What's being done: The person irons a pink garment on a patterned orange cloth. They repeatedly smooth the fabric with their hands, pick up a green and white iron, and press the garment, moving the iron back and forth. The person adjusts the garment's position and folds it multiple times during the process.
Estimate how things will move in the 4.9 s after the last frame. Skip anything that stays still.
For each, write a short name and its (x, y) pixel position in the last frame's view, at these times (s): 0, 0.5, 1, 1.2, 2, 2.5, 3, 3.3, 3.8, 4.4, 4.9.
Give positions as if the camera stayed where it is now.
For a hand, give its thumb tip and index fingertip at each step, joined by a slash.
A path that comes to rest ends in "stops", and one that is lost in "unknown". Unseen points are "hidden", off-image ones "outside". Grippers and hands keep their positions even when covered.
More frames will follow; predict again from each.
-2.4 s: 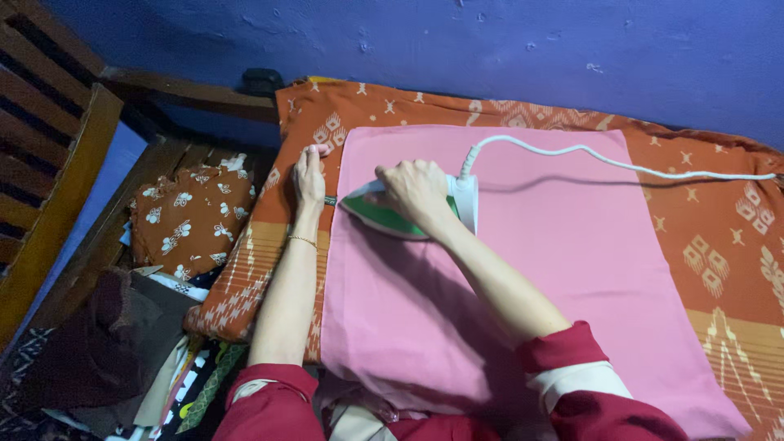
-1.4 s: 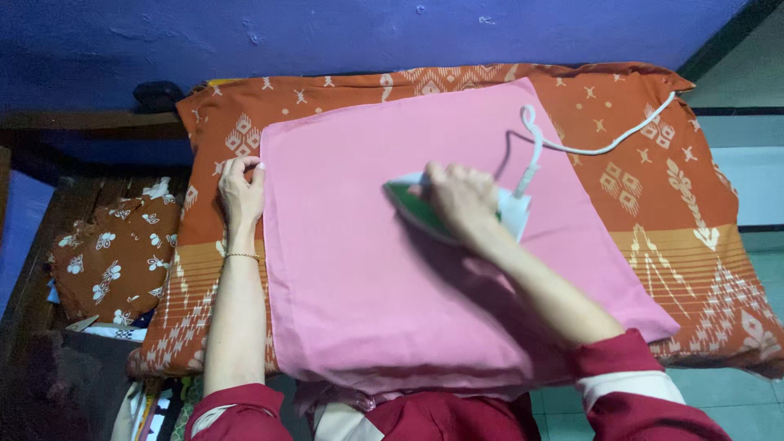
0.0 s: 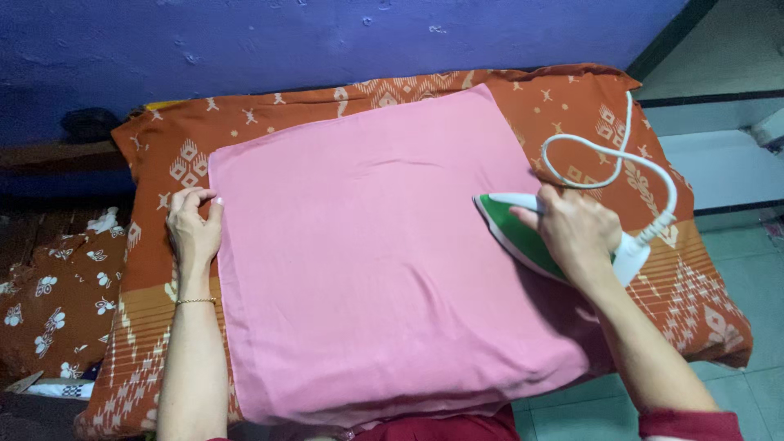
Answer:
green and white iron: (559, 240) (529, 145) (469, 113) (431, 123) (284, 169) (268, 212) (299, 293) (362, 326) (504, 261) (608, 183) (617, 179)
pink garment: (386, 257) (386, 257) (386, 257) (386, 257) (386, 257) (386, 257) (386, 257) (386, 257) (386, 257) (387, 273) (401, 270)
left hand: (219, 201)/(212, 195) (218, 204)/(213, 199) (217, 201)/(210, 198) (218, 201)/(210, 199) (194, 192)/(197, 196) (166, 192)/(191, 188) (186, 189)/(192, 190) (206, 214)/(181, 206) (231, 277)/(200, 267) (248, 324)/(221, 303) (265, 359)/(277, 350)
right hand: (512, 212)/(549, 208) (492, 124)/(524, 115) (431, 106)/(450, 74) (396, 121)/(416, 94) (250, 171)/(269, 140) (231, 210)/(255, 184) (260, 294)/(275, 260) (318, 318)/(345, 287) (454, 231)/(487, 221) (565, 141)/(605, 137) (563, 233)/(584, 221)

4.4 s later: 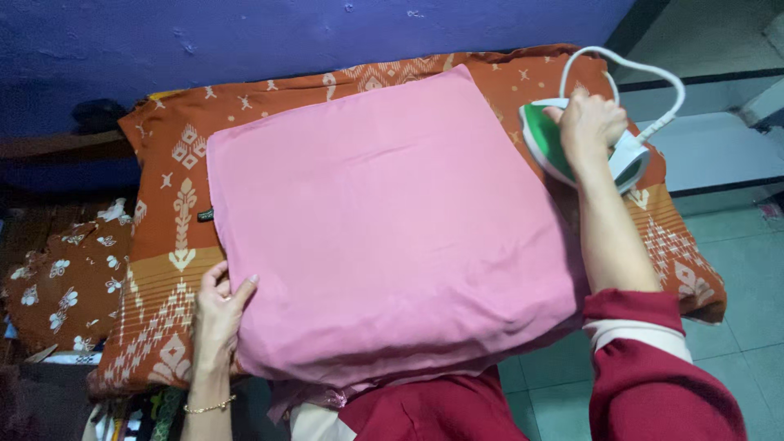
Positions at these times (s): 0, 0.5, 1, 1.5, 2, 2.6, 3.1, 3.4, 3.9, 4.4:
green and white iron: (581, 147) (586, 139) (586, 139) (586, 139) (586, 139) (586, 139) (586, 139) (586, 139) (577, 136) (483, 209)
pink garment: (380, 227) (394, 231) (389, 224) (392, 221) (387, 231) (390, 228) (389, 241) (389, 235) stops
left hand: (255, 279)/(230, 262) (270, 309)/(281, 304) (210, 242)/(226, 230) (236, 147)/(229, 145) (242, 266)/(247, 264) (257, 340)/(265, 314) (259, 377)/(249, 331) (232, 329)/(205, 312) (247, 239)/(220, 214) (222, 201)/(220, 195)
right hand: (543, 113)/(579, 108) (543, 197)/(562, 186) (546, 157)/(540, 149) (496, 98)/(499, 93) (536, 207)/(550, 199) (592, 265)/(588, 260) (590, 309)/(585, 287) (602, 204)/(616, 199) (559, 111)/(589, 107) (458, 193)/(483, 181)

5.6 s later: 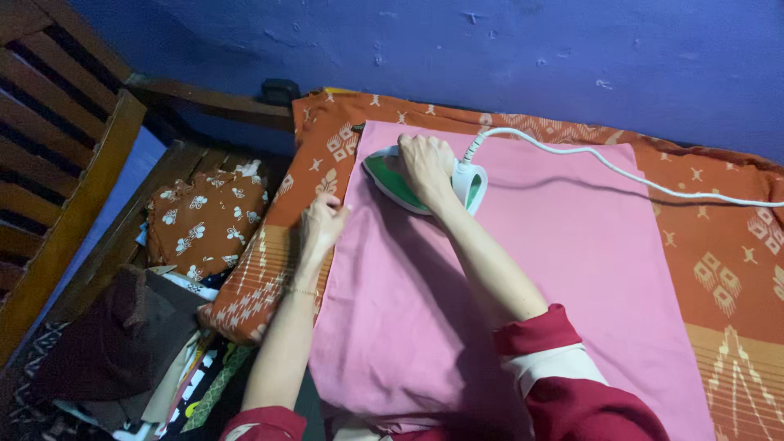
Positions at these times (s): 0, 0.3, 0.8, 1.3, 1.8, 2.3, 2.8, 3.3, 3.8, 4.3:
green and white iron: (424, 180) (421, 221) (427, 195) (428, 194) (429, 196) (426, 188) (429, 198) (493, 270) (618, 247) (681, 381)
pink garment: (502, 282) (501, 286) (503, 293) (504, 292) (504, 293) (502, 293) (504, 295) (497, 302) stops
left hand: (353, 207)/(336, 201) (378, 259)/(348, 248) (358, 236)/(347, 211) (370, 262)/(341, 228) (343, 238)/(342, 240) (370, 247)/(351, 232) (360, 239)/(354, 235) (375, 221)/(358, 184) (399, 232)/(390, 196) (367, 226)/(343, 199)
right hand: (386, 162)/(410, 154) (384, 211)/(404, 195) (388, 177)/(412, 167) (389, 177)/(414, 168) (392, 181)/(416, 167) (386, 172)/(412, 156) (394, 180)/(416, 166) (456, 254)/(484, 241) (581, 219)/(615, 212) (634, 337)/(685, 355)

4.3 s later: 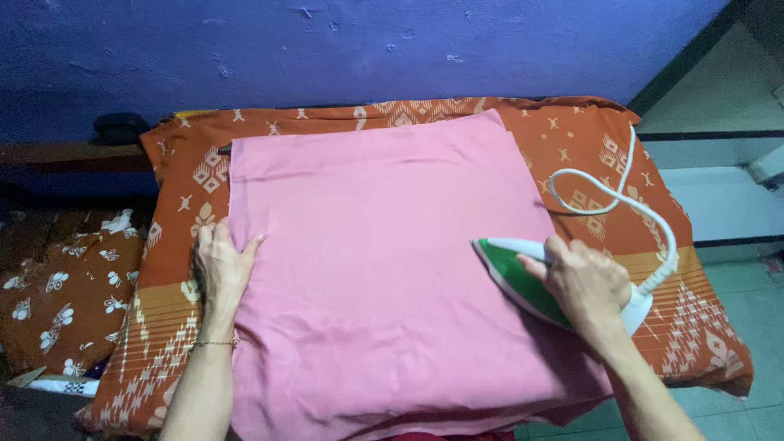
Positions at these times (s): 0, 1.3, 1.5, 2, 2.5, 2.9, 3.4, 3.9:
green and white iron: (560, 284) (366, 183) (341, 181) (312, 178) (298, 184) (300, 233) (293, 212) (337, 252)
pink garment: (392, 276) (386, 263) (388, 265) (386, 261) (385, 259) (384, 272) stops
left hand: (262, 240)/(226, 219) (247, 230)/(239, 226) (254, 230)/(241, 240) (251, 225)/(238, 249) (249, 242)/(235, 256) (183, 218)/(178, 224) (167, 211)/(169, 210) (216, 220)/(205, 212)
right hand: (518, 261)/(557, 262) (326, 184)/(349, 158) (299, 181)/(323, 156) (266, 174)/(290, 153) (256, 185)/(276, 159) (256, 231)/(270, 209) (251, 197)/(267, 185) (296, 243)/(320, 228)

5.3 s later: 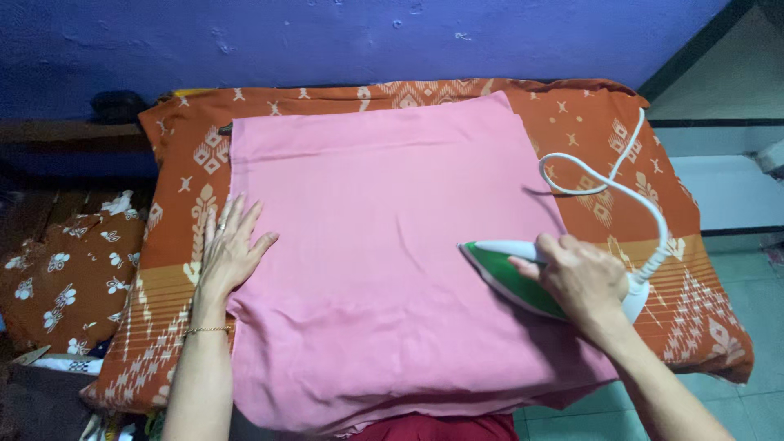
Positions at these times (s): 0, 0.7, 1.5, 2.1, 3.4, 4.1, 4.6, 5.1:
green and white iron: (554, 281) (536, 163) (364, 167) (286, 182) (553, 212) (614, 180) stops
left hand: (276, 236)/(258, 202) (275, 239)/(257, 206) (233, 218)/(224, 206) (206, 211)/(206, 205) (250, 240)/(212, 222) (261, 251)/(260, 246) (243, 227)/(255, 225) (223, 110)/(214, 104)
right hand: (510, 265)/(551, 258) (499, 147)/(533, 134) (338, 163)/(361, 140) (257, 173)/(280, 151) (515, 180)/(552, 178) (537, 201)/(551, 193) (555, 218)/(551, 215) (545, 93)/(551, 85)

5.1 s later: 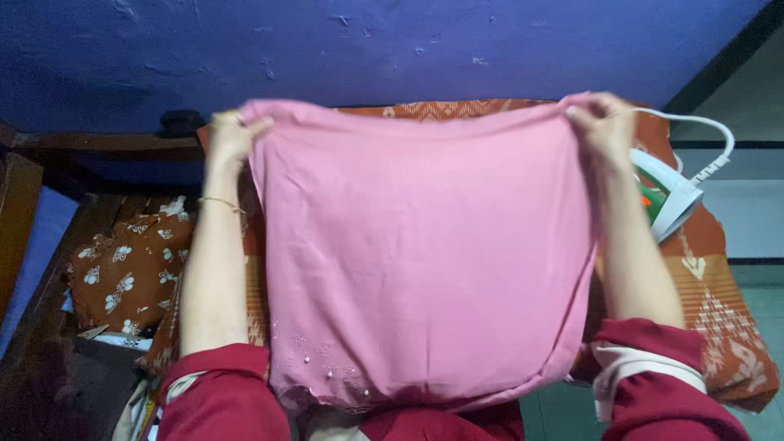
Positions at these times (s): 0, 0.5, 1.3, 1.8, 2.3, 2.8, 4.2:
green and white iron: (655, 190) (655, 190) (655, 190) (655, 190) (655, 190) (655, 190) (501, 198)
pink garment: (423, 251) (421, 258) (424, 266) (426, 268) (425, 264) (430, 271) (413, 266)
left hand: (272, 123)/(265, 119) (303, 186)/(292, 177) (379, 323)/(360, 285) (315, 333)/(289, 316) (277, 343)/(278, 307) (285, 366)/(282, 340) (287, 259)/(287, 249)
right hand: (567, 113)/(573, 106) (547, 182)/(560, 166) (540, 320)/(557, 299) (565, 342)/(606, 341) (653, 329)/(648, 323) (634, 367)/(641, 354) (482, 179)/(507, 172)

